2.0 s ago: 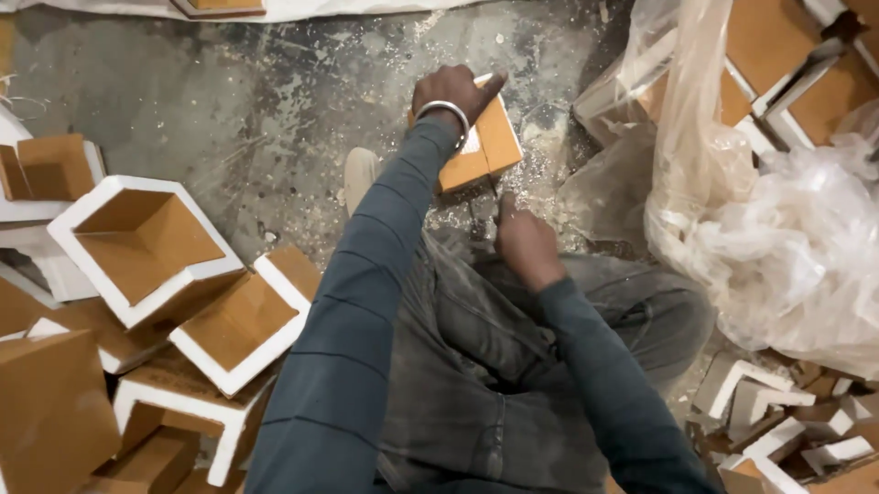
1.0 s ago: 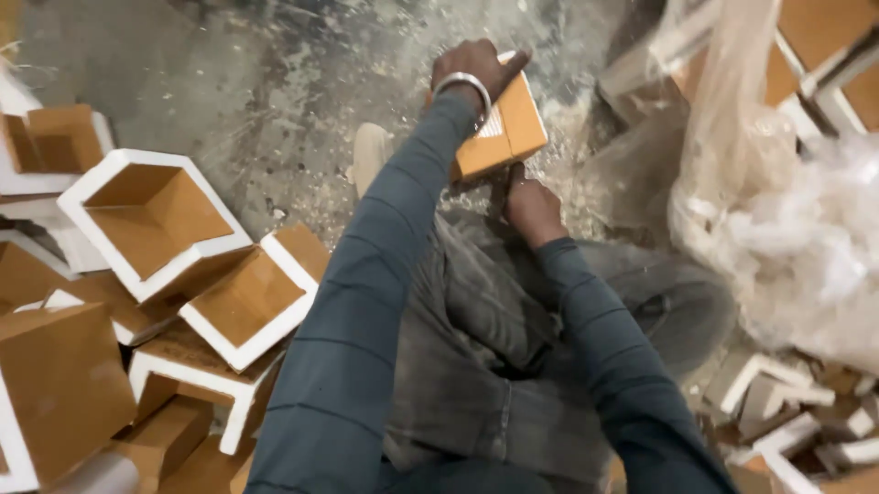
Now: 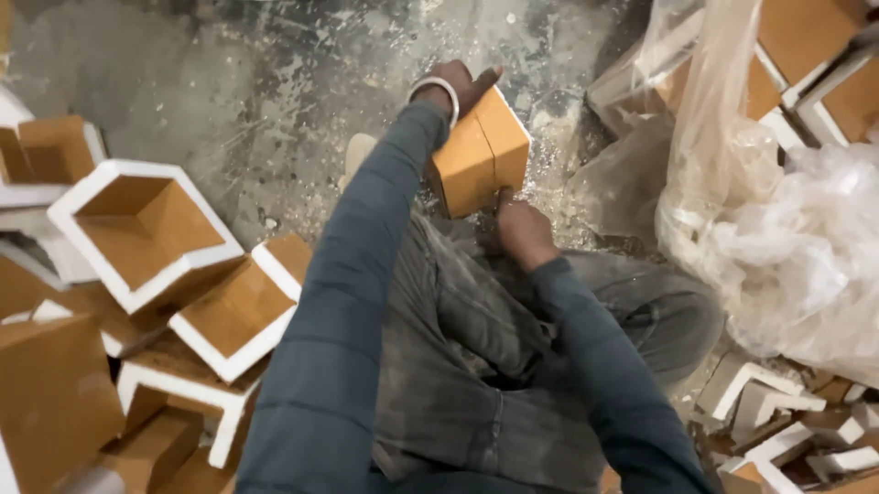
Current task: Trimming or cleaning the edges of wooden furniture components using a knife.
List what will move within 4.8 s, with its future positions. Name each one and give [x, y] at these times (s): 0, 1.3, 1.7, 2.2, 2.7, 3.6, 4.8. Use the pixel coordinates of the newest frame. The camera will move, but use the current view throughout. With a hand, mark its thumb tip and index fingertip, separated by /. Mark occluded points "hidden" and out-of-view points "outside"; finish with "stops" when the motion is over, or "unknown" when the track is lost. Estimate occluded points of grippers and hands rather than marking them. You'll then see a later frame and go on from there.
serrated knife with wooden handle: [499, 198] [583, 182] [570, 135] outside [819, 408] outside outside
foam-lined cardboard corner piece: [467, 156] [435, 163] [448, 148] [446, 129] [456, 135] [500, 180] [503, 177]
L-shaped cardboard and foam strip: hidden [482, 137] [530, 94] outside hidden hidden hidden
left hand: [500, 68]/[465, 88] [459, 57]/[431, 96] [448, 37]/[435, 77] [425, 47]/[424, 59] [456, 27]/[452, 32] [505, 91]/[490, 116] [495, 118]/[488, 114]
right hand: [505, 208]/[509, 197] [552, 228]/[565, 195] [532, 185]/[552, 149] outside [779, 416]/[795, 396] outside outside

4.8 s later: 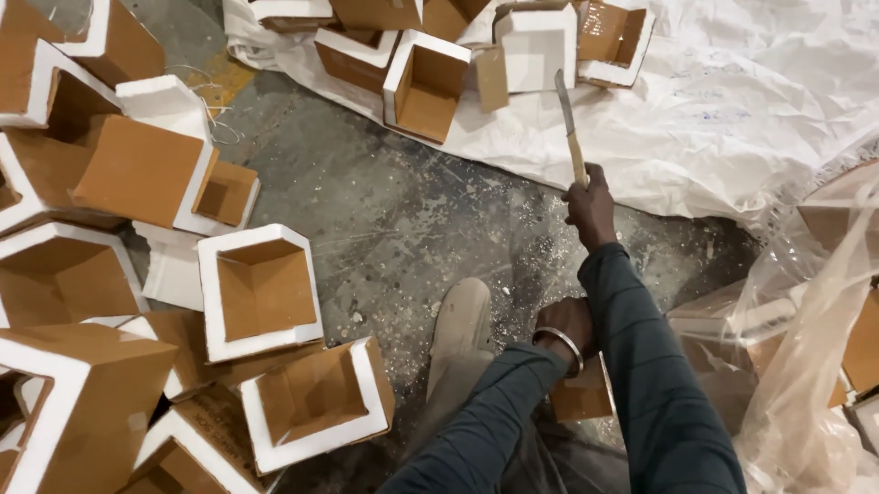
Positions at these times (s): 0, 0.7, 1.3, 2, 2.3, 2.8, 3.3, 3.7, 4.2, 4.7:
serrated knife with wooden handle: [573, 140] [525, 162] [518, 144] [637, 218] [608, 278] [607, 276] [507, 238] [544, 236] [760, 396] outside
foam-lined cardboard corner piece: [580, 387] [578, 388] [576, 395] [583, 377] [591, 375] [597, 374] [642, 236] [625, 53] [517, 160] [517, 160]
left hand: [592, 335]/[585, 327] [586, 334]/[578, 329] [582, 340]/[576, 326] [627, 313]/[597, 316] [625, 311]/[600, 321] [626, 310]/[602, 320] [545, 250]/[550, 257] [573, 256]/[573, 266] [638, 361]/[609, 355] [616, 351]/[589, 339]
right hand: [575, 185]/[581, 167] [544, 200]/[542, 176] [525, 167]/[527, 145] [635, 269]/[638, 246] [646, 351]/[638, 325] [645, 413]/[620, 392] [666, 278]/[661, 259] [638, 234]/[664, 202] [722, 464]/[736, 462] outside

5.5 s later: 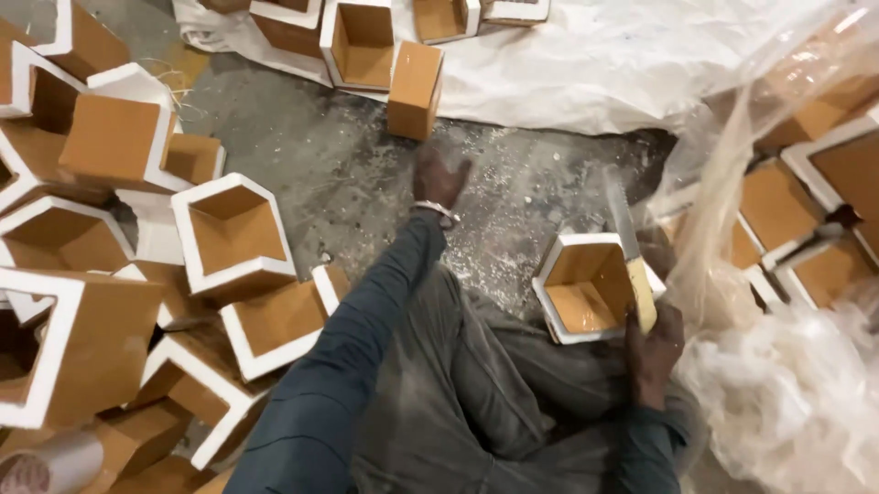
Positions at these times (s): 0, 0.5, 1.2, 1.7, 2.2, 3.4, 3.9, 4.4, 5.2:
serrated knife with wooden handle: [633, 261] [611, 262] [615, 254] [638, 273] [654, 286] [563, 273] [557, 270] [556, 266] [553, 285]
foam-lined cardboard corner piece: [415, 91] [446, 129] hidden hidden hidden hidden hidden hidden hidden
foam-lined cardboard corner piece: [593, 285] [567, 289] [564, 284] [578, 325] [506, 254] [524, 229] [529, 227] stops
left hand: [470, 157]/[449, 143] [443, 147]/[434, 121] [519, 129]/[556, 113] [529, 325]/[593, 293] [517, 300]/[526, 266] [519, 251]/[533, 235] [520, 252]/[537, 235] [521, 253]/[539, 236] [530, 239]/[532, 239]
right hand: [630, 306]/[646, 305] [609, 307]/[622, 308] [608, 298]/[618, 298] [604, 305]/[606, 303] [625, 304]/[627, 303] [564, 308]/[576, 283] [553, 299]/[565, 280] [555, 297]/[569, 275] [558, 302]/[559, 310]

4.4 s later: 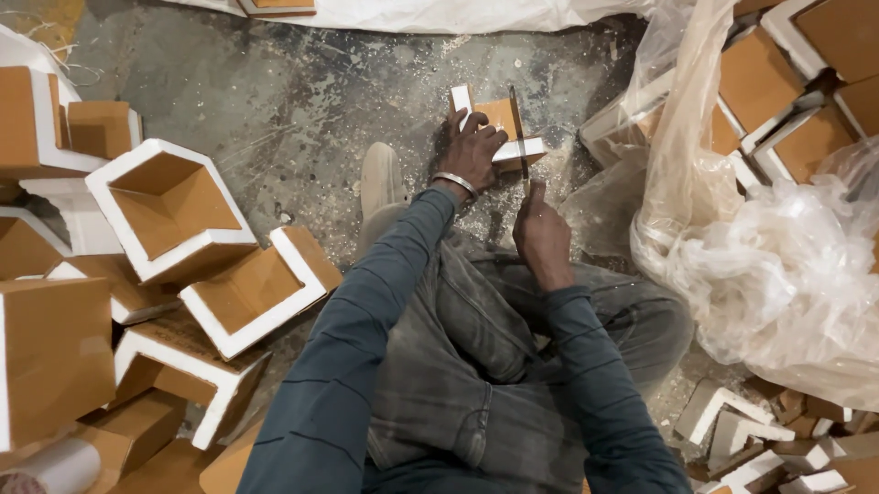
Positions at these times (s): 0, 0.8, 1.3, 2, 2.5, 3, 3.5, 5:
serrated knife with wooden handle: [525, 172] [524, 193] [525, 197] [512, 167] [515, 188] [520, 191] [530, 201] [527, 217]
foam-lined cardboard corner piece: [492, 132] [489, 129] [492, 124] [490, 131] [500, 177] [499, 170] [514, 171] [515, 181]
left hand: [486, 165]/[503, 141] [494, 147]/[496, 146] [491, 156]/[496, 145] [495, 154]/[500, 142] [496, 184]/[485, 156] [550, 150]/[509, 134] [557, 150]/[507, 140] [544, 132]/[509, 130]
right hand: [527, 205]/[539, 179] [531, 210]/[533, 218] [531, 222]/[538, 202] [512, 178]/[522, 161] [523, 203]/[527, 198] [526, 221]/[533, 216] [533, 219]/[540, 221] [533, 237]/[539, 221]

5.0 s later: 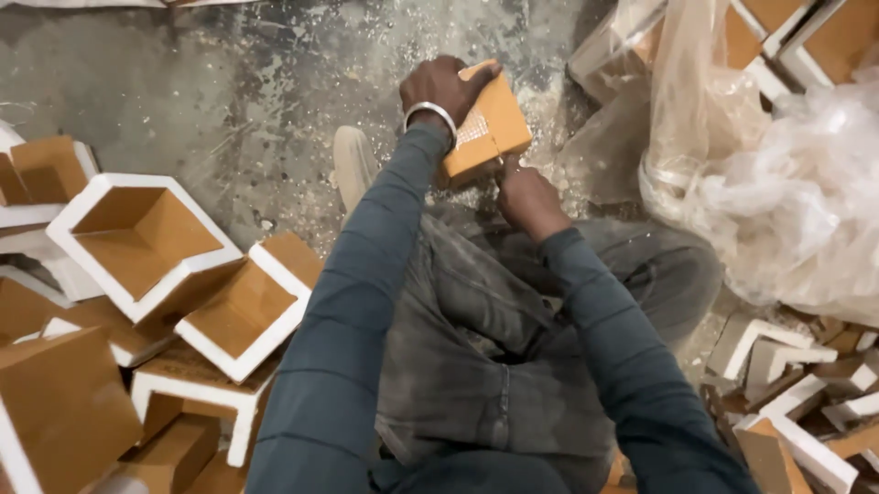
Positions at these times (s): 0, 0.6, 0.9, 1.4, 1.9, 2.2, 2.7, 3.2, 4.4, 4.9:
serrated knife with wooden handle: [500, 162] [499, 154] [478, 145] [497, 183] [494, 179] [474, 148] [471, 151] [480, 148] [488, 153] [485, 153]
foam-lined cardboard corner piece: [478, 126] [474, 113] [453, 107] [449, 91] [452, 94] [448, 98] [449, 100] [458, 93] [452, 122] [446, 111]
left hand: [498, 63]/[461, 68] [490, 59]/[455, 64] [467, 44]/[433, 62] [462, 33]/[423, 38] [459, 32]/[425, 44] [457, 29]/[422, 37] [458, 34]/[426, 42] [466, 30]/[433, 32] [442, 135]/[488, 85] [441, 128]/[467, 70]
right hand: [510, 183]/[514, 164] [502, 177]/[506, 162] [487, 167]/[491, 138] [505, 213]/[515, 201] [502, 207]/[509, 192] [480, 165]/[486, 146] [477, 167]/[482, 146] [486, 170]/[491, 159] [511, 190]/[510, 169] [509, 187]/[509, 171]

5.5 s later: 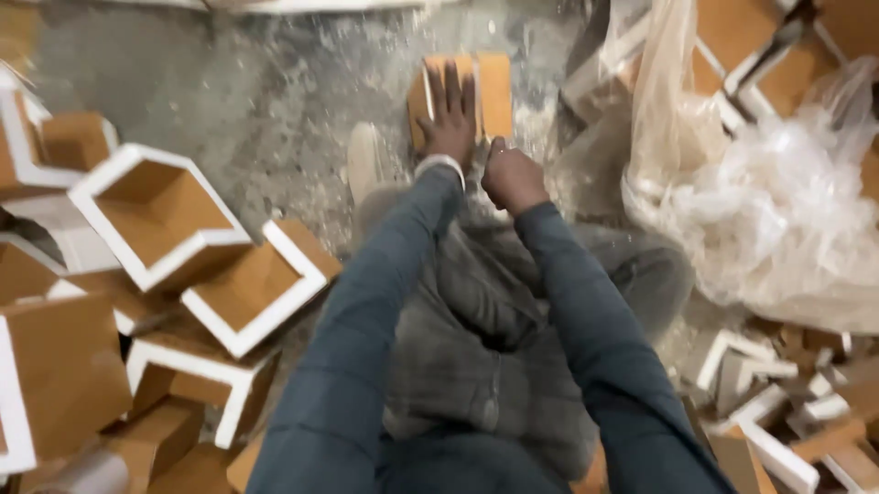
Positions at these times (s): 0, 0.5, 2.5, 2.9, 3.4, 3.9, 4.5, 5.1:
serrated knife with wooden handle: [485, 148] [488, 144] [495, 270] stops
foam-lined cardboard corner piece: [450, 104] [447, 98] [489, 65] [452, 116] outside outside stops
foam-lined cardboard corner piece: outside outside outside outside outside outside outside [572, 177]
left hand: [447, 129]/[466, 76] [451, 127]/[464, 71] [446, 151]/[429, 114] [429, 119]/[418, 103] outside [467, 139]/[450, 115] [469, 143]/[458, 125] [537, 264]/[536, 144]
right hand: [496, 170]/[500, 162] [493, 173]/[500, 158] [805, 422]/[873, 438] [666, 264]/[691, 251] [668, 280]/[687, 269] [693, 271]/[714, 258] outside [613, 208]/[592, 199]

